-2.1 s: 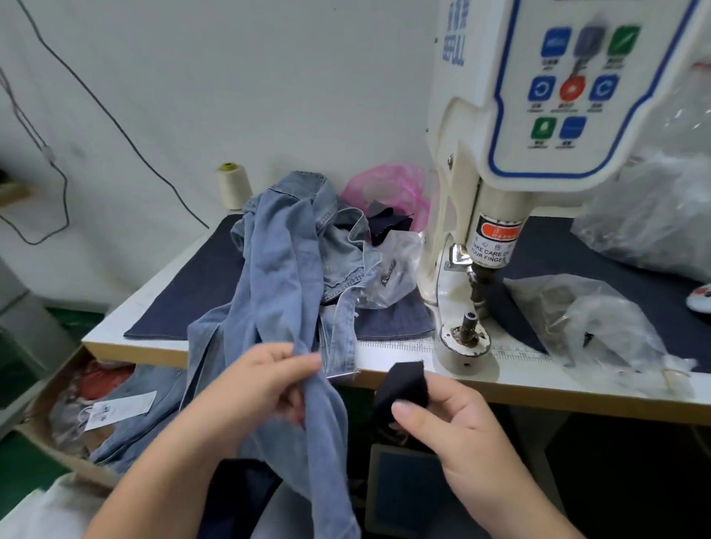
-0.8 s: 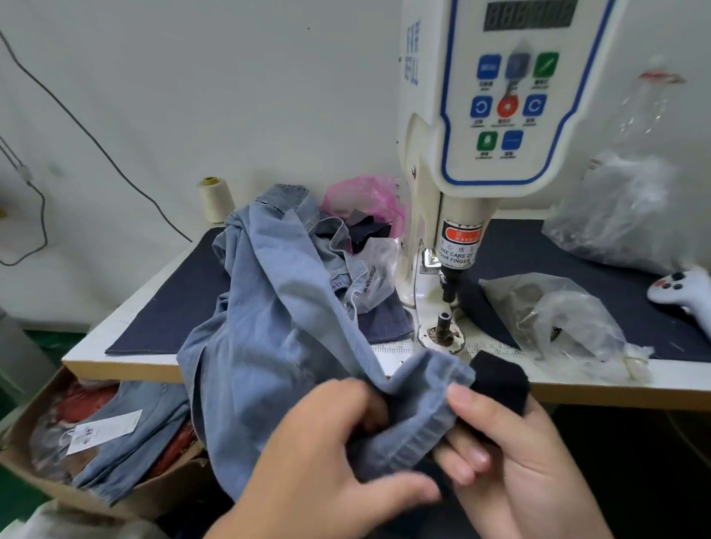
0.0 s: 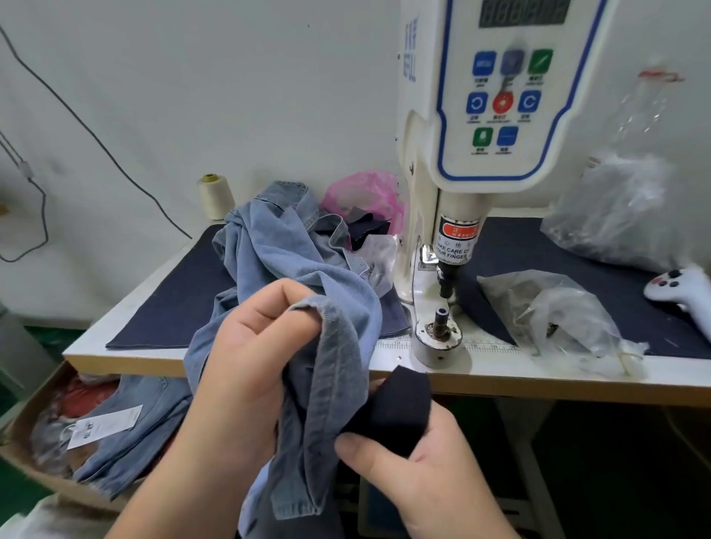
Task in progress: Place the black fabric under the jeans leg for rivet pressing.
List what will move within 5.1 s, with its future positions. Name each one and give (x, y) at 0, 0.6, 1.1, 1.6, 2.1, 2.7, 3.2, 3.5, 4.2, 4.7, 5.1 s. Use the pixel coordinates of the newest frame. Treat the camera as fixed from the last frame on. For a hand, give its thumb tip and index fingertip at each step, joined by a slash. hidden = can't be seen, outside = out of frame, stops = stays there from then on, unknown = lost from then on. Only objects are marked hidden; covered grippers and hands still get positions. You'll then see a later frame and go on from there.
light blue denim garment: (306, 328) (318, 357) (316, 335) (312, 345) (307, 335) (301, 330) (297, 329) (309, 328) (310, 324) (315, 311) (318, 310)
black fabric piece: (398, 409) (452, 369) (532, 342) (483, 385) (503, 383) (477, 393) (486, 385) (491, 380) (497, 331) (518, 346) (480, 364)
left hand: (326, 324)/(320, 337) (328, 225)/(282, 253) (256, 363)/(276, 337) (377, 484)/(373, 411) (357, 465)/(379, 460) (408, 458)/(431, 395) (446, 429)/(432, 421) (401, 462)/(397, 461) (421, 322)/(450, 328) (438, 304)/(417, 310) (442, 332)/(435, 323)
right hand: (335, 449)/(335, 404) (407, 372)/(423, 395) (475, 330)/(480, 362) (418, 391)/(445, 421) (462, 393)/(441, 373) (409, 422)/(438, 414) (420, 389)/(401, 402) (437, 379)/(441, 385) (444, 344)/(458, 325) (477, 332)/(452, 330) (438, 388)/(435, 383)

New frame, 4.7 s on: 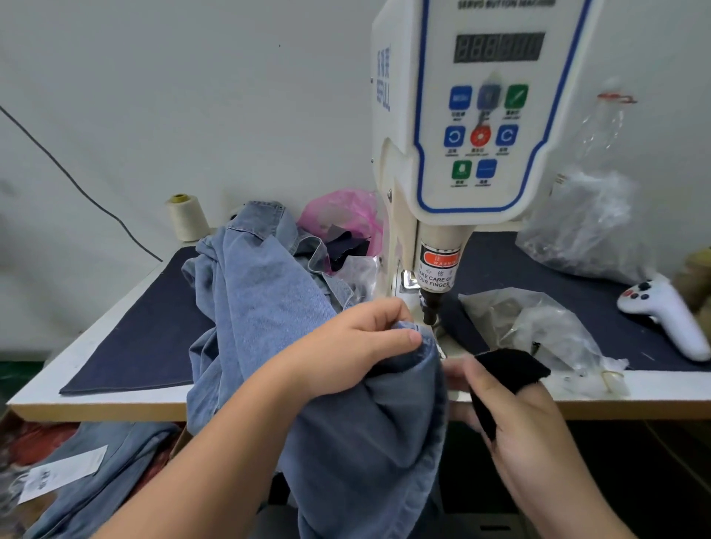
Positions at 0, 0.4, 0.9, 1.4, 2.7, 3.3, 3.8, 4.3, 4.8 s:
black fabric piece: (507, 378) (473, 414) (422, 405) (415, 411) (403, 423) (402, 417) (408, 423) (413, 425) (404, 424)
left hand: (424, 337)/(403, 344) (429, 368)/(422, 356) (425, 354)/(418, 365) (410, 415)/(428, 401) (373, 357)/(415, 358) (365, 346)/(404, 367) (374, 356)/(412, 374) (405, 372)/(418, 378) (408, 383)/(422, 385)
right hand: (464, 365)/(439, 362) (430, 445)/(427, 437) (404, 417)/(382, 426) (390, 405)/(405, 453) (393, 442)/(387, 431) (444, 430)/(425, 423) (412, 422)/(407, 404) (439, 435)/(433, 414) (414, 434)/(413, 415)

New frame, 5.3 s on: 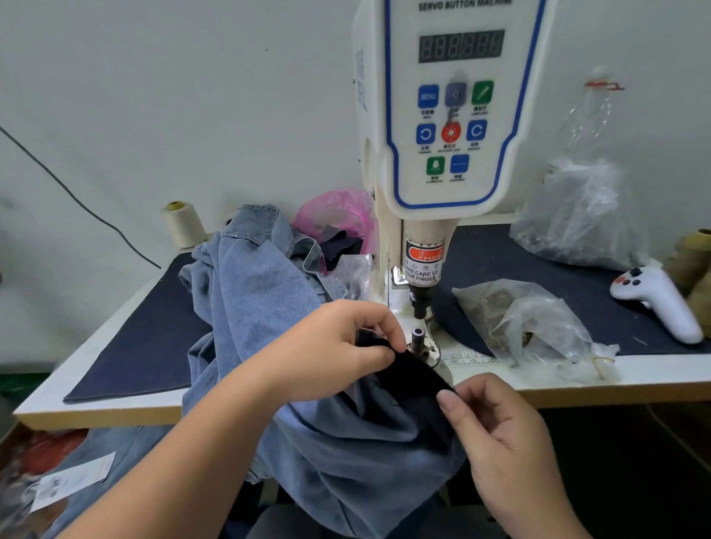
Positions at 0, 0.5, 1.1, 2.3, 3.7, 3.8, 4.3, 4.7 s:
light blue denim garment: (289, 350) (288, 350) (297, 337) (301, 340) stops
black fabric piece: (411, 383) (411, 388) (443, 344) (453, 344) stops
left hand: (391, 352)/(404, 352) (382, 354)/(391, 349) (393, 327)/(377, 344) (401, 333)/(390, 344) stops
right hand: (439, 398)/(448, 408) (436, 397)/(435, 413) (456, 341)/(460, 343) (465, 344)/(471, 341) stops

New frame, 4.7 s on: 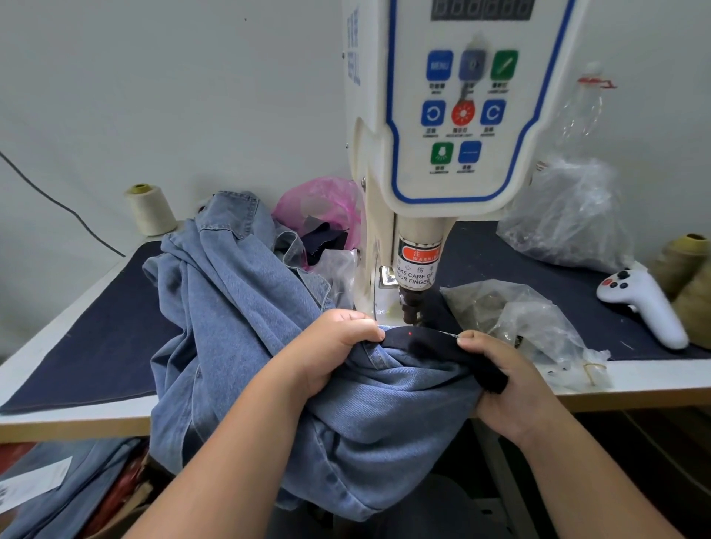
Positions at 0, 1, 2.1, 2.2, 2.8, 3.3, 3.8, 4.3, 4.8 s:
light blue denim garment: (280, 348) (278, 349) (278, 348) (278, 349) (280, 347) (280, 348) (276, 352) (252, 379) (250, 350)
black fabric piece: (442, 348) (441, 350) (441, 349) (441, 349) (441, 349) (441, 351) (444, 370) (447, 520) (368, 505)
left hand: (384, 338)/(374, 346) (384, 339)/(382, 343) (387, 340)/(383, 346) (387, 340)/(385, 345) (387, 341)/(377, 349) (385, 340)/(373, 348) (378, 339)/(369, 349) (397, 437)/(405, 442) (402, 424)/(319, 439)
right hand: (455, 345)/(462, 351) (453, 345)/(459, 351) (456, 345)/(465, 351) (458, 345)/(465, 350) (458, 344)/(465, 352) (458, 345)/(464, 351) (457, 361)/(463, 366) (432, 464)/(437, 475) (523, 347)/(516, 368)

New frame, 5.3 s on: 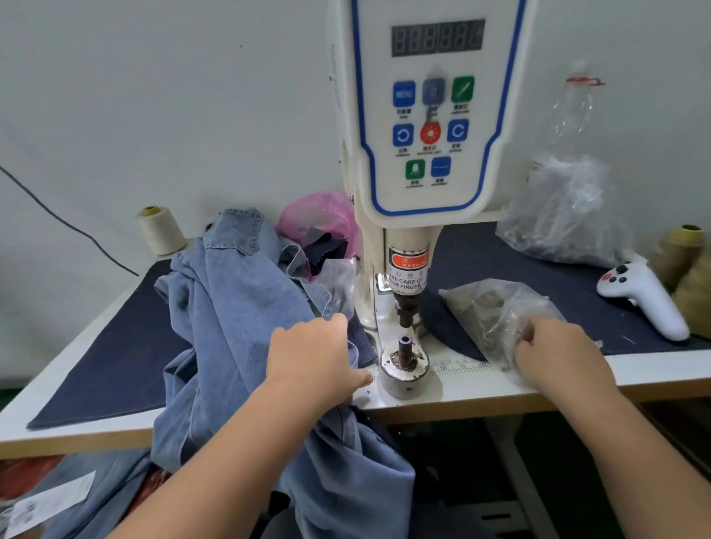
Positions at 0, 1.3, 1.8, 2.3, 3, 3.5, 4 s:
left hand: (368, 360)/(336, 339) (322, 309)/(327, 301) (331, 304)/(323, 305) (330, 305)/(329, 306) (330, 293)/(327, 300) (365, 308)/(361, 319) (381, 333)/(382, 342)
right hand: (529, 341)/(524, 349) (521, 332)/(520, 351) (510, 338)/(507, 349) (497, 329)/(497, 328) (418, 340)/(420, 327) (403, 344)/(402, 328) (399, 332)/(415, 309)

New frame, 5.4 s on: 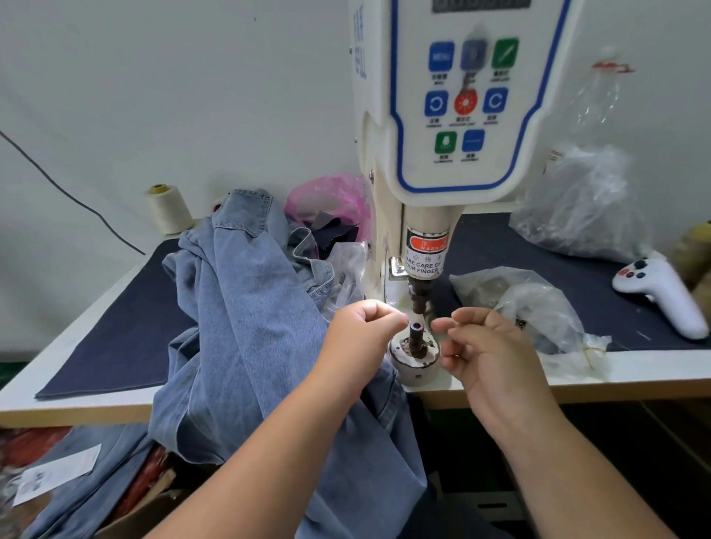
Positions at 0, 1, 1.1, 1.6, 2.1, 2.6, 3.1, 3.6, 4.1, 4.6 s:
light blue denim garment: (283, 353) (283, 353) (283, 353) (283, 353) (283, 353) (283, 353) (283, 353) (275, 367) (294, 382) (288, 383)
black fabric piece: hidden hidden hidden hidden hidden hidden hidden hidden (431, 364) (443, 410)
left hand: (407, 315)/(406, 326) (410, 320)/(409, 335) (410, 322)/(407, 332) (412, 324)/(409, 333) (413, 324)/(409, 331) (399, 314)/(398, 323) (393, 327)/(394, 333) (391, 469)/(399, 440) (332, 311)/(320, 315) (346, 352)/(333, 348)
right hand: (448, 332)/(449, 317) (418, 329)/(423, 348) (425, 333)/(430, 350) (429, 333)/(440, 338) (424, 332)/(432, 337) (419, 330)/(430, 332) (430, 326)/(445, 339) (439, 378)/(459, 398) (423, 412)/(410, 395) (436, 413)/(395, 371)

